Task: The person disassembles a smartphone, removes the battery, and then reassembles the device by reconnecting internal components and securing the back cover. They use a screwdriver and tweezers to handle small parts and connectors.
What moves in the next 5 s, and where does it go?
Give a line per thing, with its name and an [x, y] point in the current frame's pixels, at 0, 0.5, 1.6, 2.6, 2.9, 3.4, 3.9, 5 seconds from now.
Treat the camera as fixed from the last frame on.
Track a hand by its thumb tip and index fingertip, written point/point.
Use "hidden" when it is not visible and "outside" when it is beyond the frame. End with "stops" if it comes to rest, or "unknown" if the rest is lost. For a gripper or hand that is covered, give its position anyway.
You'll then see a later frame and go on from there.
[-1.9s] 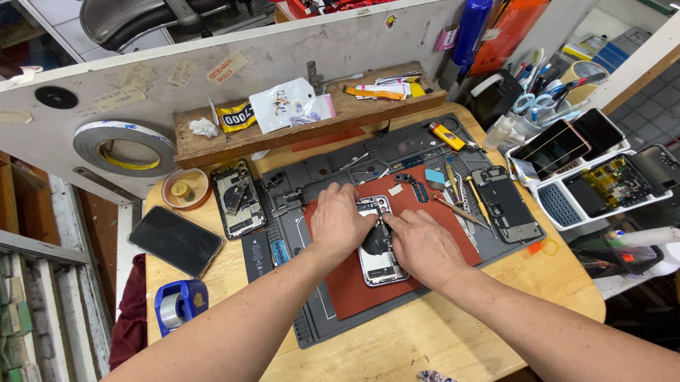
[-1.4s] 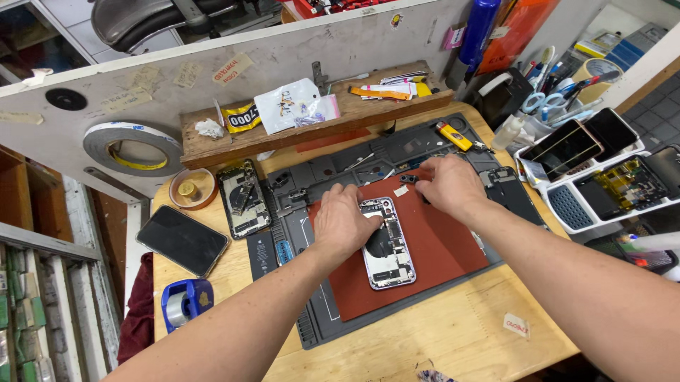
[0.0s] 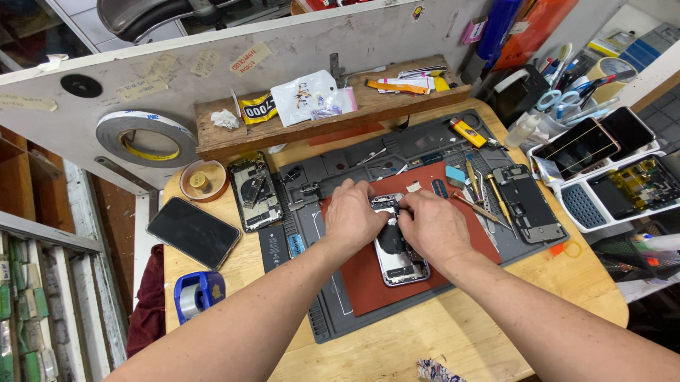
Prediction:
left hand: [382, 217]/[371, 200] [379, 215]/[372, 197] [371, 211]/[371, 199] [398, 204]/[368, 189] [399, 204]/[369, 189] [400, 206]/[370, 189] [402, 205]/[370, 190] [402, 211]/[369, 189]
right hand: [404, 213]/[404, 206] [402, 215]/[405, 206] [405, 220]/[401, 209] [421, 215]/[415, 207] [419, 238]/[409, 225] [414, 234]/[405, 219] [413, 239]/[407, 224] [410, 237]/[409, 230]

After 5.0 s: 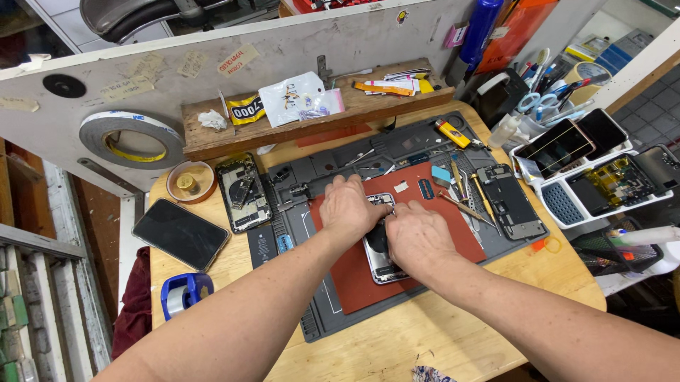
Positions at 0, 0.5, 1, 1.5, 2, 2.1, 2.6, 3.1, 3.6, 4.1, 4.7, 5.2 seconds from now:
opened white smartphone chassis: [381, 239] [385, 237] [385, 238] [399, 240] [407, 238] [405, 239] [400, 236] [383, 239] [383, 239] [383, 239] [383, 239] [389, 237]
black phone battery with yellow print: hidden hidden [286, 283] [286, 283] [286, 283] [286, 283] [298, 283] [306, 277] [379, 233] [364, 254] [372, 232] [377, 235]
left hand: [391, 211]/[358, 190] [391, 211]/[359, 191] [382, 239]/[384, 226] [390, 232]/[392, 224] [386, 225]/[389, 225] [385, 225]/[389, 228] [304, 277]/[291, 260] [308, 279]/[305, 272] [350, 233]/[357, 217] [364, 232]/[368, 229] [368, 230]/[367, 234] [371, 233]/[368, 235]
right hand: [399, 236]/[397, 229] [404, 233]/[397, 216] [402, 232]/[394, 221] [404, 234]/[398, 214] [403, 233]/[398, 208] [403, 231]/[398, 210] [399, 230]/[395, 208] [405, 224]/[404, 205] [384, 226]/[373, 219] [383, 227]/[381, 219] [417, 229]/[418, 220] [410, 244]/[405, 233]

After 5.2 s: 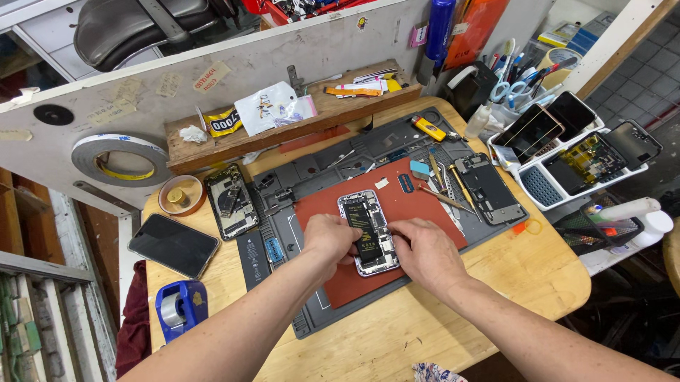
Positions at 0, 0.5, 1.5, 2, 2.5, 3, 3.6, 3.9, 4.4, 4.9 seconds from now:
right hand: [396, 239]/[391, 228] [392, 249]/[381, 232] [393, 254]/[381, 234] [392, 252]/[380, 233] [393, 249]/[384, 228] [396, 253]/[383, 232] [394, 249]/[389, 229] [398, 256]/[383, 233] [399, 256]/[382, 233] [396, 251]/[390, 232]

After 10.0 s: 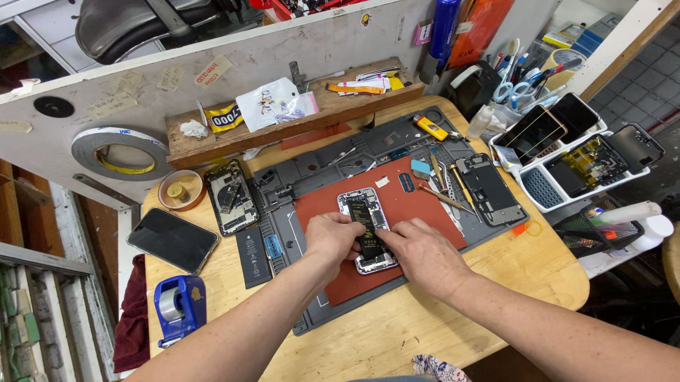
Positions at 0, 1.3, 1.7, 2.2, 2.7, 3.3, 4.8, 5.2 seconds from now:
left hand: [362, 228]/[358, 226] [361, 227]/[357, 225] [361, 226]/[357, 225] [359, 228]/[357, 227] [362, 226]/[358, 225] [362, 227]/[359, 225] [358, 232]/[342, 226] [361, 223]/[347, 228]

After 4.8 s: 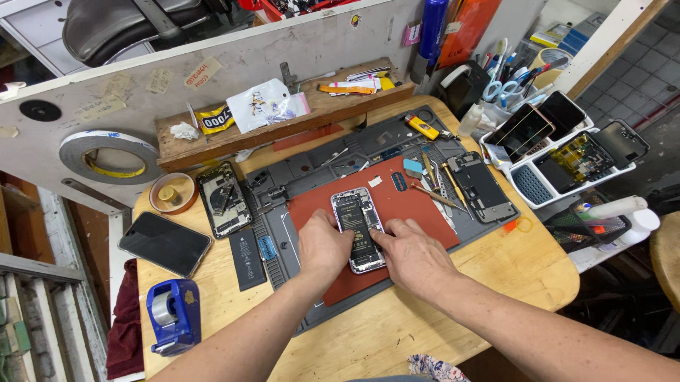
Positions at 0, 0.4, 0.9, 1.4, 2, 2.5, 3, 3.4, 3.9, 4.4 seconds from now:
opened white smartphone chassis: [360, 230] [358, 229] [361, 220] [360, 226] [359, 226] [353, 221] [348, 220] [346, 219] [348, 220] [353, 224]
black phone battery with yellow print: [355, 229] [353, 230] [355, 221] [353, 225] [353, 226] [347, 221] [342, 221] [340, 220] [342, 220] [348, 224]
left hand: [351, 232]/[335, 226] [354, 223]/[340, 228] [349, 214]/[350, 212] [355, 223]/[348, 215] [356, 225]/[349, 214] [355, 223]/[348, 209] [357, 223]/[344, 209] [356, 221]/[345, 207] [358, 219]/[347, 208] [359, 226]/[351, 215]
right hand: [387, 252]/[375, 233] [388, 252]/[373, 229] [380, 216]/[370, 216] [373, 225]/[365, 222] [370, 224]/[362, 222] [372, 217]/[357, 208] [367, 218]/[354, 207] [365, 215]/[352, 208] [364, 217]/[351, 209] [365, 223]/[360, 216]

